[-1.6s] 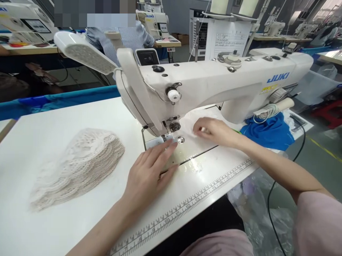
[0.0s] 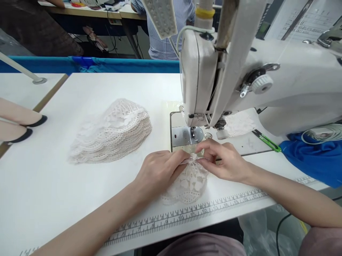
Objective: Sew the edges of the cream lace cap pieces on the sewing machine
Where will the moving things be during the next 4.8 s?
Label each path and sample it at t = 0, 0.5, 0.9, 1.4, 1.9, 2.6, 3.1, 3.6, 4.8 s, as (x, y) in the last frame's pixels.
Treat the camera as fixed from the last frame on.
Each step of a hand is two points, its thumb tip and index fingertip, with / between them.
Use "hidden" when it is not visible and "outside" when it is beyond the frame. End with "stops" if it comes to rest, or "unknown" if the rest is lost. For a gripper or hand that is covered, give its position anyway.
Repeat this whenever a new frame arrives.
cream lace cap piece: (187, 181) (189, 182) (191, 180) (192, 182) (194, 181) (194, 171) (194, 167) (194, 162) (195, 157)
left hand: (186, 158)/(186, 161) (188, 164)/(190, 162) (180, 165)/(197, 158) (190, 163)/(188, 153) (197, 172)/(196, 162) (196, 164)/(196, 160) (195, 163)/(198, 153) (194, 161)/(199, 149) (194, 155)/(196, 143)
right hand: (200, 160)/(195, 154) (203, 161)/(195, 159) (201, 176)/(203, 179) (197, 153)/(195, 155) (193, 152)/(185, 141) (195, 155)/(192, 141) (199, 152)/(200, 145) (199, 151)/(199, 144) (198, 148)/(202, 142)

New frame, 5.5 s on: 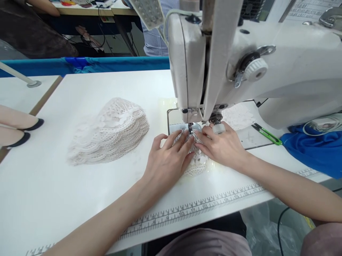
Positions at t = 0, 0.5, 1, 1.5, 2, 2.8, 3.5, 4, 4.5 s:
cream lace cap piece: (193, 153) (190, 149) (191, 145) (194, 139) (194, 146) (189, 142) (190, 138) (189, 133) (189, 133)
left hand: (192, 149)/(193, 137) (189, 171)/(187, 164) (185, 164)/(188, 158) (194, 144)/(188, 150) (193, 155)/(191, 158) (187, 155)/(197, 148) (186, 153)/(194, 145) (187, 145)/(194, 138) (186, 142)/(189, 141)
right hand: (197, 142)/(199, 134) (202, 163)/(202, 155) (207, 149)/(206, 155) (205, 138)/(198, 137) (203, 150)/(201, 153) (204, 148)/(200, 152) (202, 143)/(199, 147) (205, 134)/(199, 140) (197, 140)/(196, 139)

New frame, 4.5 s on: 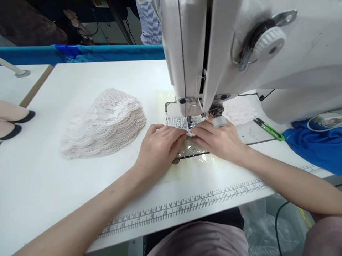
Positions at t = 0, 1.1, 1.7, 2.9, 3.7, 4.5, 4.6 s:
cream lace cap piece: (188, 127) (188, 129) (187, 123) (183, 118) (185, 115) (195, 147) (195, 147)
left hand: (184, 137)/(188, 135) (185, 147)/(194, 140) (185, 140)/(193, 134) (186, 139)/(191, 131) (184, 137)/(185, 124) (188, 145)/(195, 136) (189, 145)/(195, 136)
right hand: (196, 135)/(195, 134) (200, 139)/(196, 142) (202, 132)/(195, 136) (197, 136)/(194, 129) (201, 133)/(196, 129) (206, 135)/(197, 134) (206, 134)/(197, 135)

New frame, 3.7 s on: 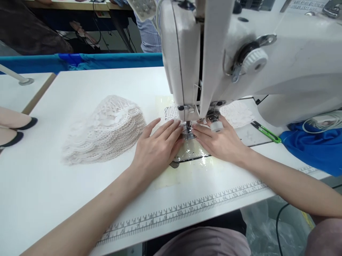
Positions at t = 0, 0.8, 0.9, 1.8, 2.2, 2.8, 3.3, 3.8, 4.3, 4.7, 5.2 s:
cream lace cap piece: (184, 119) (194, 151) (194, 151) (194, 149) (192, 141) (193, 142) (191, 141) (191, 141) (190, 139) (189, 136) (189, 132)
left hand: (183, 141)/(185, 129) (187, 149)/(194, 140) (189, 149)/(194, 140) (189, 148)/(192, 138) (185, 151)/(191, 149) (184, 154)/(193, 145) (185, 149)/(192, 140) (184, 147)/(191, 140) (184, 149)/(193, 141) (186, 153)/(195, 146) (188, 151)/(192, 142)
right hand: (199, 137)/(195, 133) (205, 138)/(196, 138) (205, 138)/(196, 139) (203, 138)/(194, 134) (193, 164)/(194, 141) (204, 147)/(197, 152) (204, 145)/(195, 148) (202, 142)/(194, 146) (198, 144)/(193, 145) stops

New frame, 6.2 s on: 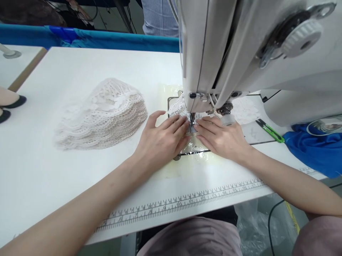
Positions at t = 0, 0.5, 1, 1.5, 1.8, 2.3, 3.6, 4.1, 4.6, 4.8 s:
cream lace cap piece: (186, 114) (183, 111) (175, 158) (180, 168) (180, 166) (181, 166) (181, 165) (182, 166) (183, 169) (184, 160)
left hand: (189, 135)/(194, 124) (188, 135)/(188, 119) (182, 145)/(184, 135) (187, 144)/(180, 151) (178, 150)/(187, 141) (183, 146)/(189, 143) (184, 148)/(177, 160) (188, 150)/(191, 148) (192, 154)/(190, 155) (192, 149)/(189, 134)
right hand: (199, 135)/(195, 126) (201, 130)/(201, 124) (209, 128)/(205, 129) (194, 161)/(199, 158) (196, 156)/(194, 152) (198, 147)/(198, 141) (202, 149)/(194, 149) (206, 155)/(198, 159) (199, 149)/(198, 151) (198, 138)/(197, 141)

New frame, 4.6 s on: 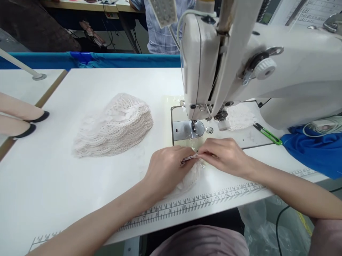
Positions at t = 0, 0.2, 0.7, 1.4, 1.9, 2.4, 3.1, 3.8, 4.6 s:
cream lace cap piece: (186, 172) (187, 163) (184, 161) (184, 158) (182, 157) (182, 155) (182, 151) (182, 148) (182, 144)
left hand: (194, 157)/(192, 159) (194, 152)/(190, 139) (198, 162)/(199, 152) (196, 156)/(198, 146) (193, 149)/(196, 146) (192, 147)/(198, 140) (192, 150)/(199, 142) (193, 147)/(199, 138) (194, 146)/(198, 134)
right hand: (200, 152)/(199, 155) (200, 142)/(198, 146) (204, 139)/(193, 134) (203, 141)/(189, 131) (207, 148)/(194, 143) (208, 139)/(201, 139) (208, 139)/(199, 138) (207, 136)/(200, 133) (207, 137)/(200, 132)

